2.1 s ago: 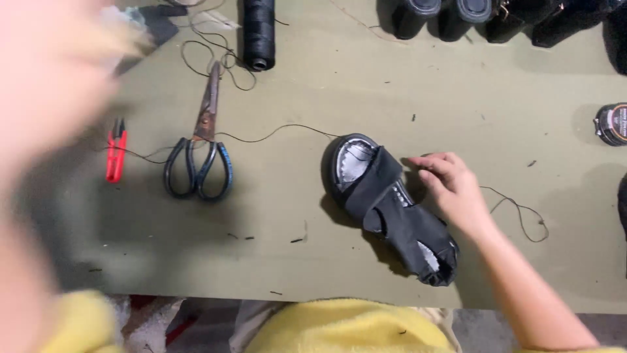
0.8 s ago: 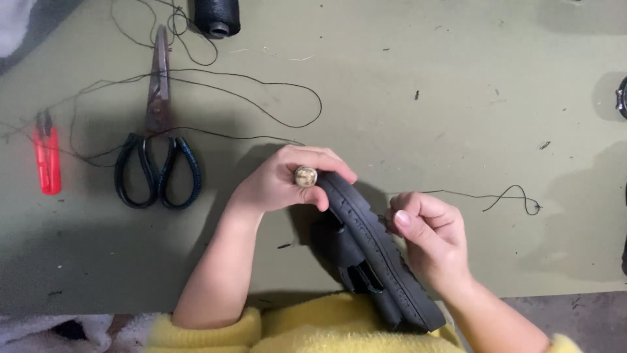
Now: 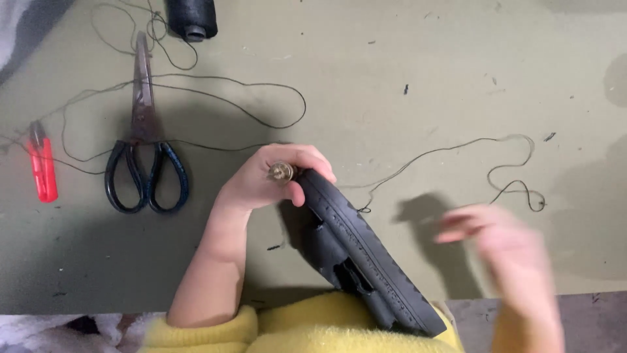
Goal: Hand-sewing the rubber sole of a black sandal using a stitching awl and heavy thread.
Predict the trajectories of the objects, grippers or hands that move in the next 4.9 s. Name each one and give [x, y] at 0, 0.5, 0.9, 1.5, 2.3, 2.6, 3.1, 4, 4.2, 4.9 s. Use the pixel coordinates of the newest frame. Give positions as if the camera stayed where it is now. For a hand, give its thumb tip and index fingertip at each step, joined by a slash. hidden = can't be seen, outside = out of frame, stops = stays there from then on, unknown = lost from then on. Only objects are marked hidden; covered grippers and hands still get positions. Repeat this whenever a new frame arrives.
black sandal: [361, 251] [383, 241] [379, 250] [362, 247] [350, 239] [340, 239] [324, 232] [332, 242] [334, 243] [381, 214]
wooden-handled stitching awl: [280, 173] [338, 158] [329, 177] [181, 219] [282, 241] [263, 251] [207, 249] [260, 268] [275, 268] [305, 168]
heavy black thread: [431, 152] [439, 158] [437, 173] [467, 183] [463, 182] [460, 183] [407, 177] [443, 203] [439, 206] [452, 218]
left hand: [300, 198]/[326, 182] [364, 182]/[367, 146] [355, 198]/[364, 175] [236, 238]/[231, 252] [294, 229]/[294, 235] [283, 242]/[281, 250] [264, 264]/[256, 275] [290, 250]/[290, 252] [304, 254]/[300, 259] [336, 180]/[315, 201]
right hand: [483, 234]/[448, 223] [451, 174]/[424, 181] [439, 182]/[423, 195] [462, 207]/[440, 215] [456, 212]/[435, 219] [431, 228]/[410, 218] [336, 282]/[348, 167] [407, 249]/[380, 256] [417, 250]/[396, 263] [322, 303]/[291, 309]

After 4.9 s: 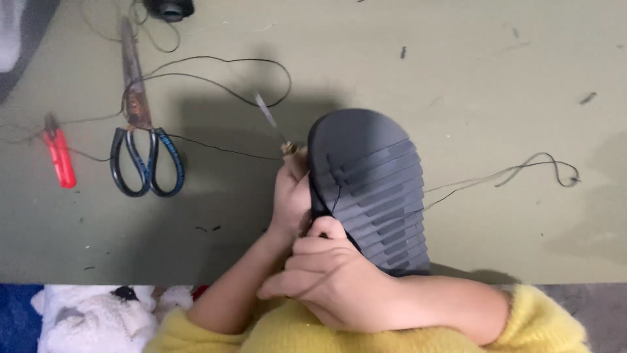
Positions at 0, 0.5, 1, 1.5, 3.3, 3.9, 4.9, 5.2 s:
black sandal: [370, 196] [384, 191] [383, 184] [367, 189] [358, 171] [349, 188] [349, 213] [349, 213]
wooden-handled stitching awl: [289, 149] [305, 140] [303, 139] [289, 134] [293, 82] [286, 98] [216, 132] [116, 193]
heavy black thread: [436, 201] [396, 224] [398, 220] [381, 222] [332, 217] [326, 227] [537, 183] [479, 126]
left hand: [323, 161]/[300, 182] [340, 157]/[332, 171] [336, 159]/[328, 171] [330, 160]/[314, 168] [302, 153]/[299, 149] [320, 134]/[318, 125] [267, 151]/[272, 146] [148, 199]/[136, 166]
right hand: [289, 287]/[260, 291] [316, 275]/[281, 304] [319, 277]/[287, 310] [287, 263]/[269, 266] [239, 243]/[237, 246] [236, 255]/[233, 258] [602, 173]/[587, 150] [479, 166]/[475, 156]

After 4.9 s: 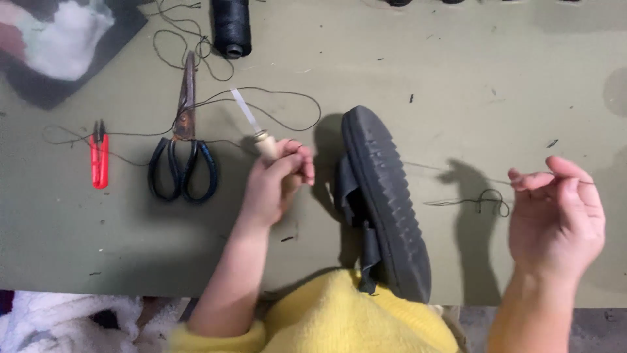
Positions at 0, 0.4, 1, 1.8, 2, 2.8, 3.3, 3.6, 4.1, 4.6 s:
black sandal: [382, 204] [382, 204] [361, 188] [365, 179] [366, 179] [365, 185] [368, 187] [370, 190] [371, 193] [372, 196]
wooden-handled stitching awl: [262, 137] [173, 177] [322, 106] [331, 105] [334, 106] [334, 118] [336, 120] [336, 122] [338, 124] [342, 130]
heavy black thread: [519, 181] [473, 142] [431, 126] [445, 134] [445, 132] [391, 120] [421, 105] [431, 129] [447, 124] [395, 151]
left hand: [300, 157]/[305, 153] [198, 185]/[191, 158] [338, 118]/[334, 122] [348, 115]/[350, 113] [352, 112]/[350, 122] [349, 125]/[354, 111] [347, 126]/[332, 147] [346, 129]/[352, 134] [347, 131]/[345, 148] [348, 138]/[357, 126]
right hand: [564, 180]/[551, 163] [474, 172]/[471, 165] [344, 160]/[357, 177] [384, 128]/[373, 146] [387, 127]/[377, 149] [405, 98]/[394, 133] [438, 82]/[426, 120] [452, 102]/[435, 140] [468, 99]/[451, 135] [422, 196]/[427, 225]

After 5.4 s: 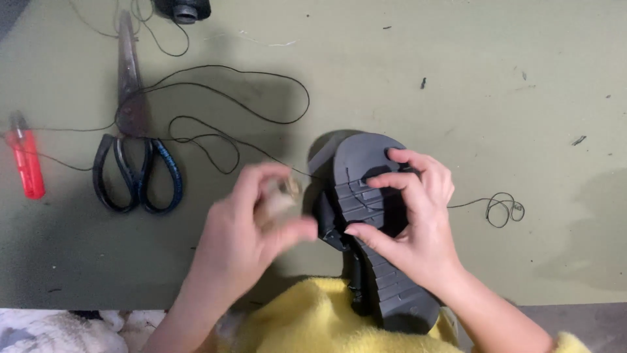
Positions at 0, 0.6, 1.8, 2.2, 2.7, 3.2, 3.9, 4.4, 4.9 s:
black sandal: [377, 230] [377, 235] [388, 231] [383, 234] [384, 237] [379, 241] [382, 239] [383, 239] [385, 255]
wooden-handled stitching awl: [286, 188] [302, 233] [315, 218] [304, 227] [298, 225] [335, 192] [356, 184] [331, 147] [230, 78]
heavy black thread: [460, 205] [465, 206] [434, 160] [432, 162] [436, 165] [469, 211] [481, 213] [350, 187] [358, 144]
left hand: [308, 212]/[292, 184] [302, 248]/[276, 241] [314, 220]/[286, 248] [304, 241]/[278, 250] [296, 243]/[270, 247] [321, 205]/[326, 189] [335, 190]/[328, 192] [335, 173]/[344, 171] [276, 140]/[305, 116]
right hand: [348, 227]/[372, 183] [376, 204]/[376, 204] [411, 185]/[397, 205] [400, 192]/[389, 205] [381, 200]/[373, 192] [355, 202]/[356, 199] [370, 195]/[367, 189] [380, 191]/[365, 190] [455, 262]/[462, 268]

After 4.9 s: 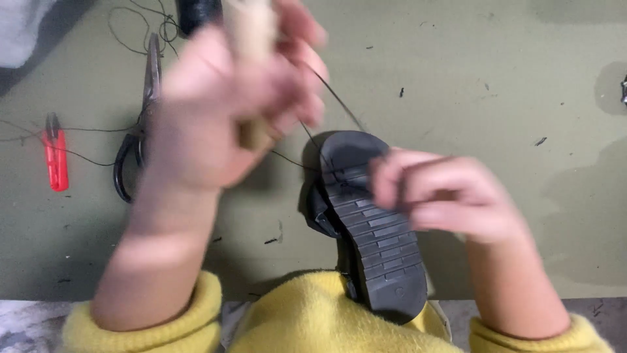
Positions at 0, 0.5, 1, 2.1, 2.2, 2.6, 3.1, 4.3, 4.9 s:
black sandal: [372, 226] [372, 226] [366, 224] [367, 217] [376, 201] [387, 201] [398, 204] [382, 205] [376, 195]
wooden-handled stitching awl: [250, 44] [198, 22] [288, 175] [215, 164] [196, 157] [182, 156] [111, 135] [172, 133] [300, 141]
heavy black thread: [333, 93] [293, 46] [297, 95] [290, 89] [277, 89] [269, 168] [268, 145] [313, 110] [313, 110]
left hand: [278, 85]/[298, 76] [209, 35]/[180, 29] [286, 183]/[282, 169] [251, 174]/[245, 158] [240, 170]/[226, 142] [236, 179]/[221, 122] [147, 138]/[125, 98] [175, 177]/[152, 152] [221, 163]/[226, 153]

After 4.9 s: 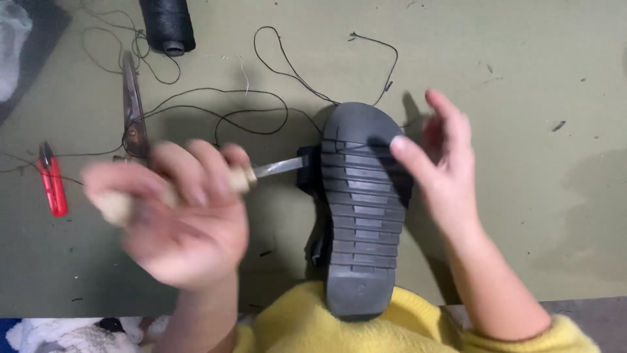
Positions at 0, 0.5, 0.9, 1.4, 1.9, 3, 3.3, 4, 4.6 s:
black sandal: [361, 210] [371, 197] [371, 187] [369, 181] [370, 180] [367, 176] stops
wooden-handled stitching awl: [243, 177] [320, 193] [333, 181] [336, 186] [336, 183] [338, 182] [339, 190] [338, 198] [333, 191]
left hand: [135, 225]/[158, 201] [330, 248]/[287, 267] [342, 222]/[317, 243] [345, 218]/[318, 238] [348, 212]/[317, 232] [356, 215]/[333, 240] [358, 223]/[330, 248] [363, 233]/[331, 254] [358, 221]/[320, 245]
right hand: [396, 144]/[424, 98] [343, 129]/[351, 126] [342, 125]/[339, 123] [339, 122]/[339, 123] [340, 122]/[338, 123] [339, 123]/[338, 120] [339, 125]/[337, 121] [337, 126]/[335, 123] [336, 129]/[335, 126]

